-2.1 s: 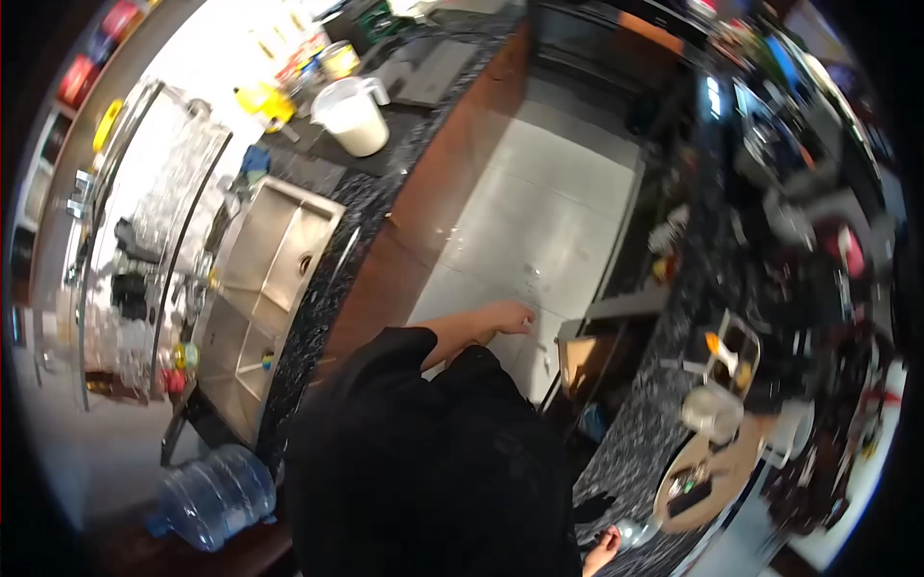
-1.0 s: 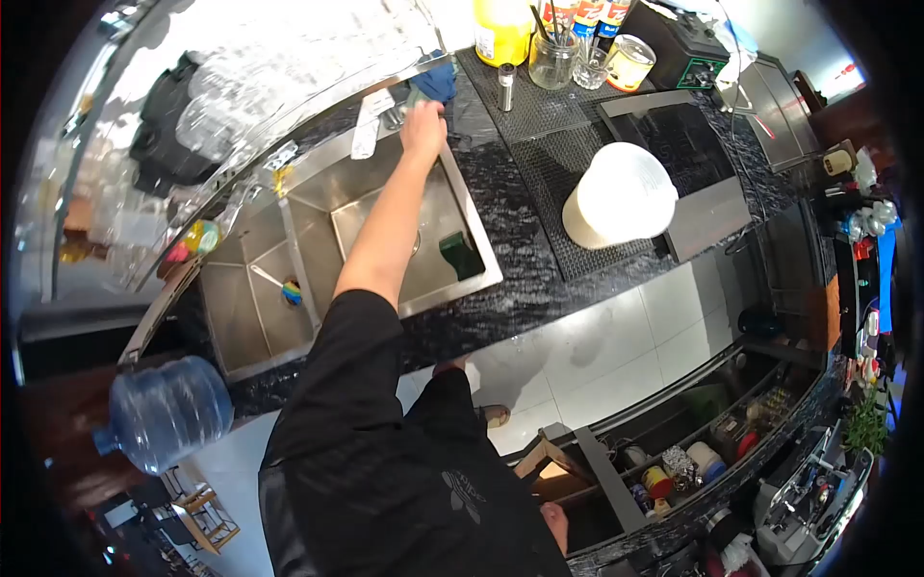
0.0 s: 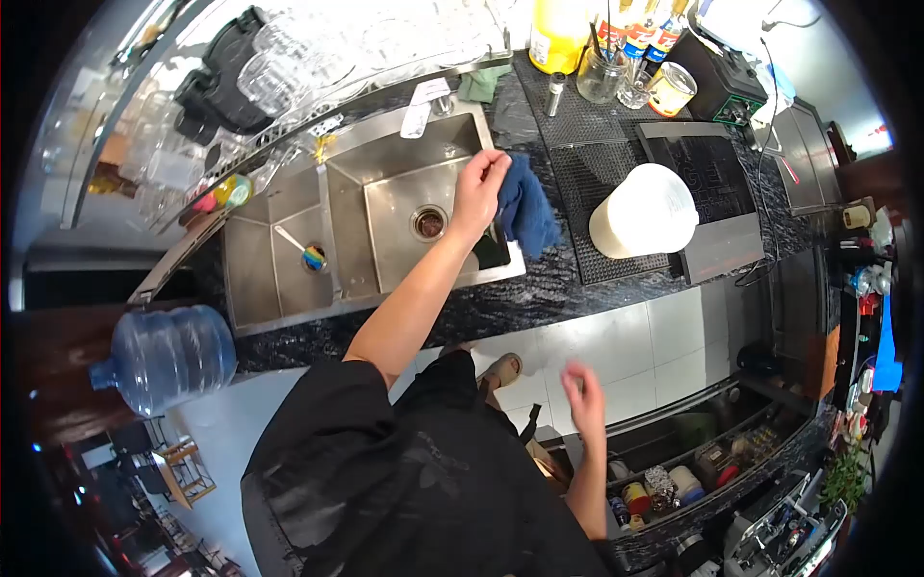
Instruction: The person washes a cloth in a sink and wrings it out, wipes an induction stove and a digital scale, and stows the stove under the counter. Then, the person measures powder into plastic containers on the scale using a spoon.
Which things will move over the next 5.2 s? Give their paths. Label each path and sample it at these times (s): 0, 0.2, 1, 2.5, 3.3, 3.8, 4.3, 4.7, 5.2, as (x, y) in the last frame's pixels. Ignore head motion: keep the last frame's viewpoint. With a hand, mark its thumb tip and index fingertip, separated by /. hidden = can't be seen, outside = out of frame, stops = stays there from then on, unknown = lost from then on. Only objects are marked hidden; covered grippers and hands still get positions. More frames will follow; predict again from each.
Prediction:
blue cloth: (527, 206) (471, 256) (429, 157) (415, 167) (438, 173) (437, 164) (451, 154) (430, 160) (447, 166)
left hand: (507, 159)/(510, 163) (475, 214)/(476, 211) (418, 101)/(425, 93) (409, 149)/(415, 152) (431, 146)/(437, 150) (427, 164)/(426, 159) (451, 129)/(454, 143) (419, 144)/(443, 149) (443, 129)/(450, 143)
right hand: (562, 380)/(567, 368) (475, 263)/(489, 239) (440, 133)/(434, 134) (423, 139)/(421, 140) (430, 155)/(434, 151) (439, 135)/(446, 137) (451, 141)/(445, 140) (429, 141)/(432, 151) (445, 138)/(447, 131)

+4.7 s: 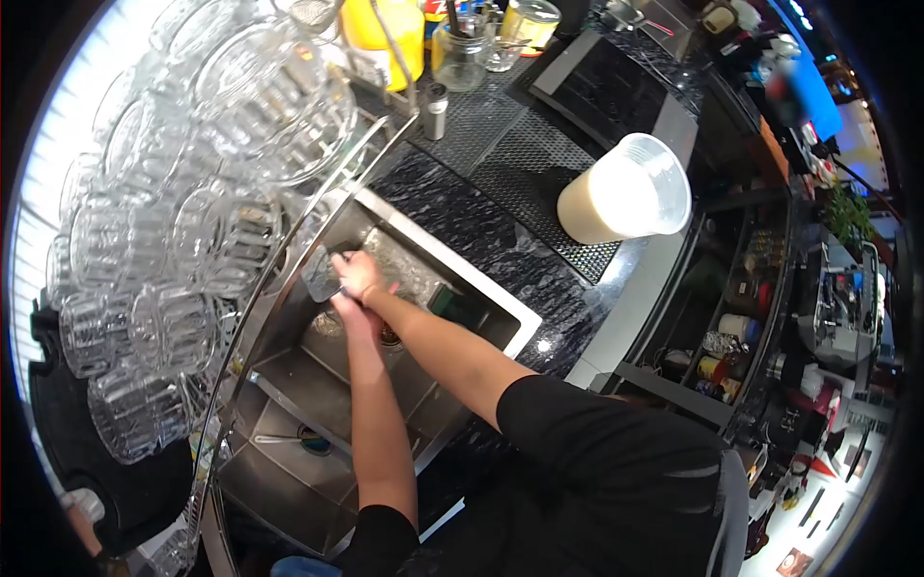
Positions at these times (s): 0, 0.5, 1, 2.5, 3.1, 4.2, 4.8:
blue cloth: (348, 281) (374, 275) (332, 293) (368, 496) (336, 483) (304, 459) (343, 441)
left hand: (326, 276)/(351, 258) (337, 240)/(350, 244) (276, 270)/(261, 256) (350, 503)/(326, 491) (301, 486)/(295, 479) (305, 461)/(255, 444) (350, 449)/(322, 423)
right hand: (329, 262)/(339, 267) (351, 252)/(343, 239) (322, 268)/(327, 259) (330, 490)/(321, 485) (318, 464)/(322, 451) (290, 457)/(271, 438) (380, 428)/(343, 386)

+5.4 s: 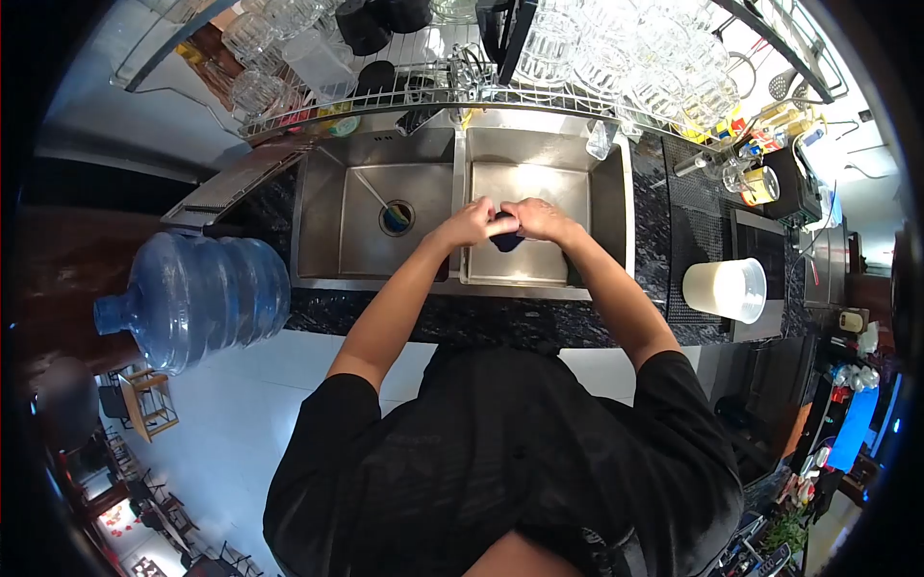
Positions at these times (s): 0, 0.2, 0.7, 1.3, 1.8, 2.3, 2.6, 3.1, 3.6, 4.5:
blue cloth: (505, 232) (505, 222) (535, 213) (531, 232) (514, 224) (527, 211) (514, 241) (505, 221) (522, 225) (508, 200)
left hand: (509, 226)/(498, 212) (505, 191)/(511, 195) (520, 193)/(508, 177) (519, 226)/(543, 207) (504, 230)/(504, 226) (514, 229)/(521, 197) (506, 237)/(520, 227) (502, 222)/(497, 220) (510, 231)/(511, 222) (488, 188)/(480, 178)
right hand: (515, 232)/(507, 215) (508, 216)/(504, 204) (524, 208)/(515, 201) (515, 233)/(515, 233) (517, 229)/(520, 219) (521, 228)/(526, 228) (499, 251)/(506, 251) (500, 230)/(509, 223) (526, 252)/(521, 228) (524, 228)/(518, 206)

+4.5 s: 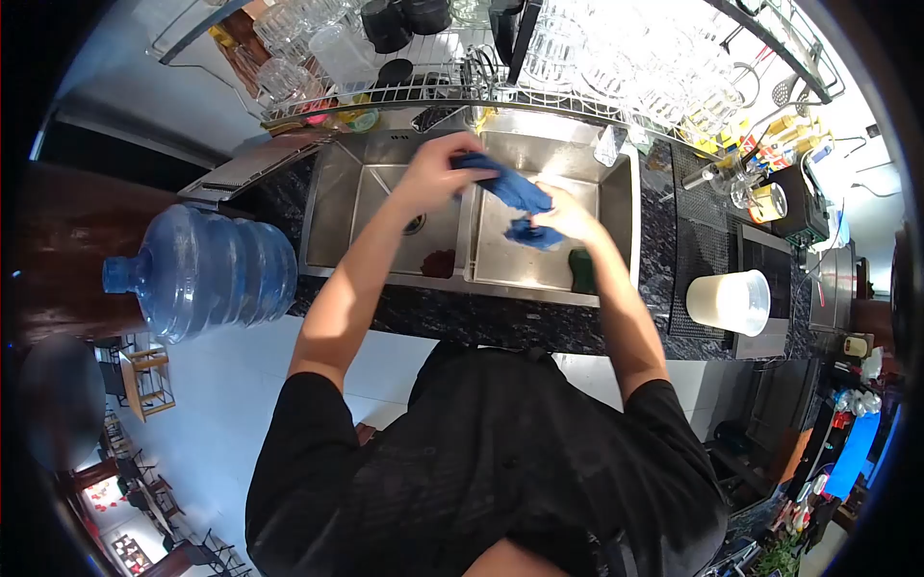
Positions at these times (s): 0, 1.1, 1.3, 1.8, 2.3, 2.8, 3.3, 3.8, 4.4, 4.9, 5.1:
blue cloth: (513, 195) (519, 232) (503, 241) (532, 232) (530, 220) (528, 211) (527, 216) (538, 211) (549, 206) (554, 265) (556, 248)
left hand: (492, 178)/(486, 169) (498, 233)/(497, 192) (509, 213)/(508, 200) (523, 225)/(516, 192) (527, 237)/(536, 231) (523, 226)/(518, 223) (520, 235)/(552, 240) (520, 227)/(524, 220) (541, 211)/(538, 204) (418, 230)/(407, 205) (427, 269)/(420, 247)
right hand: (528, 225)/(524, 204) (528, 241)/(521, 215) (511, 239)/(502, 202) (522, 234)/(514, 223) (514, 247)/(521, 248) (532, 215)/(535, 205) (519, 240)/(522, 243) (510, 252)/(523, 255) (556, 207)/(559, 194) (562, 276)/(563, 260) (560, 271)/(562, 252)

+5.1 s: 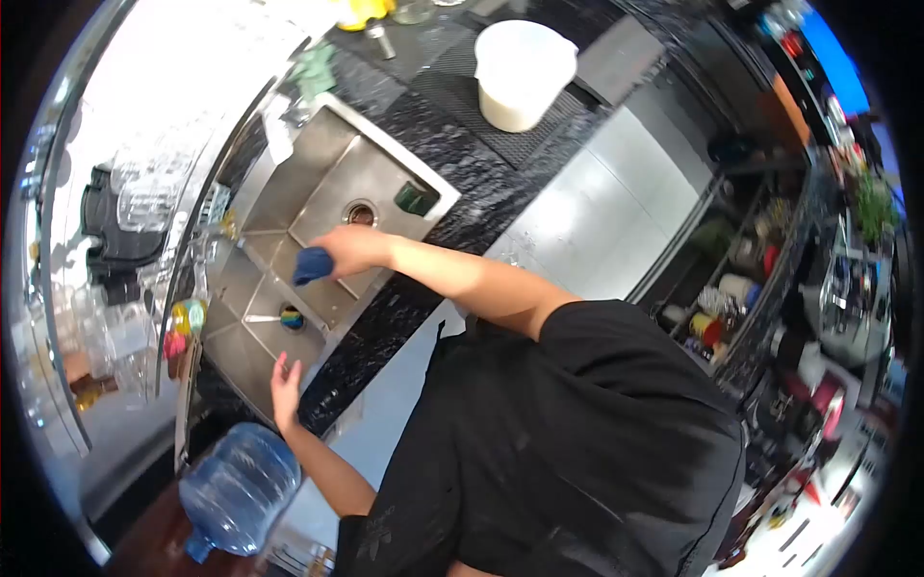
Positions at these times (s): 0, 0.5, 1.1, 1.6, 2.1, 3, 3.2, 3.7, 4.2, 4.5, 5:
blue cloth: (313, 264) (405, 352) (700, 258) (730, 144) (686, 51) (692, 36) (692, 42) (692, 14) (694, 3) (696, 16) outside
black power cord with plug: hidden (661, 46) (661, 46) (661, 46) (661, 46) outside outside outside outside stops
left hand: (298, 362)/(285, 351) (391, 357)/(383, 339) (699, 268)/(694, 244) (722, 131)/(718, 131) (686, 48)/(678, 53) (694, 37)/(695, 46) (690, 42)/(689, 49) (701, 24)/(691, 19) (697, 11)/(691, 11) (711, 18)/(694, 12) outside
right hand: (335, 273)/(324, 257) (470, 375)/(442, 315) (704, 271)/(701, 238) (754, 118)/(743, 101) outside outside outside outside (709, 11)/outside (694, 15)/(686, 6) outside

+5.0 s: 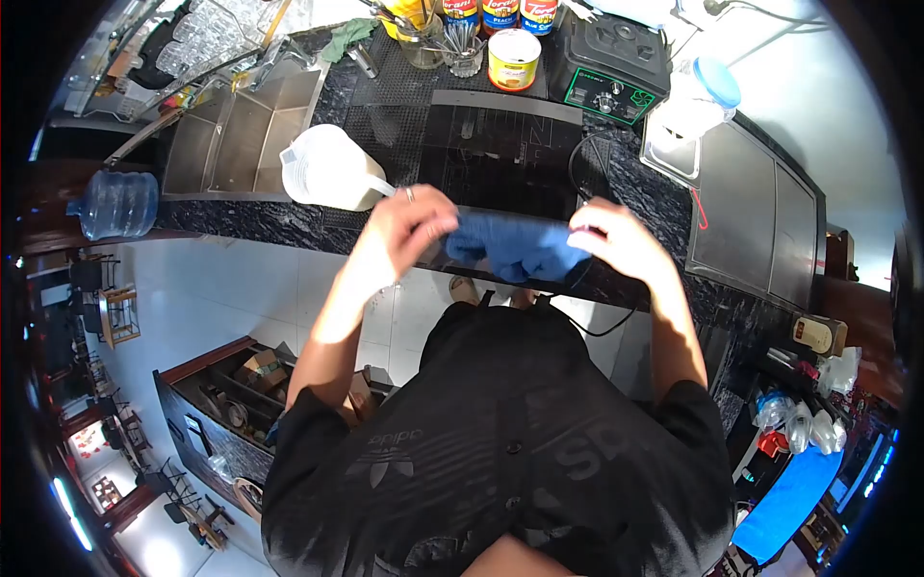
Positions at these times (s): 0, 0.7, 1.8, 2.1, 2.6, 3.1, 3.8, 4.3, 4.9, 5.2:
blue cloth: (515, 247) (507, 208) (483, 156) (546, 129) (493, 114) (470, 113) (468, 113) (455, 112) (439, 211) (439, 180)
left hand: (450, 220)/(447, 216) (433, 209)/(433, 197) (430, 287)/(424, 271) (402, 299)/(397, 284) (401, 299)/(396, 286) (400, 305)/(396, 291) (392, 314)/(388, 302) (382, 310)/(377, 298) (388, 310)/(383, 298) (391, 301)/(387, 289)
right hand: (574, 239)/(575, 227) (571, 212)/(569, 202) (464, 175)/(465, 145) (511, 137)/(521, 108) (471, 119)/(481, 92) (447, 120)/(451, 93) (450, 125)/(450, 98) (435, 127)/(430, 101) (429, 221)/(415, 190) (418, 207)/(411, 179)

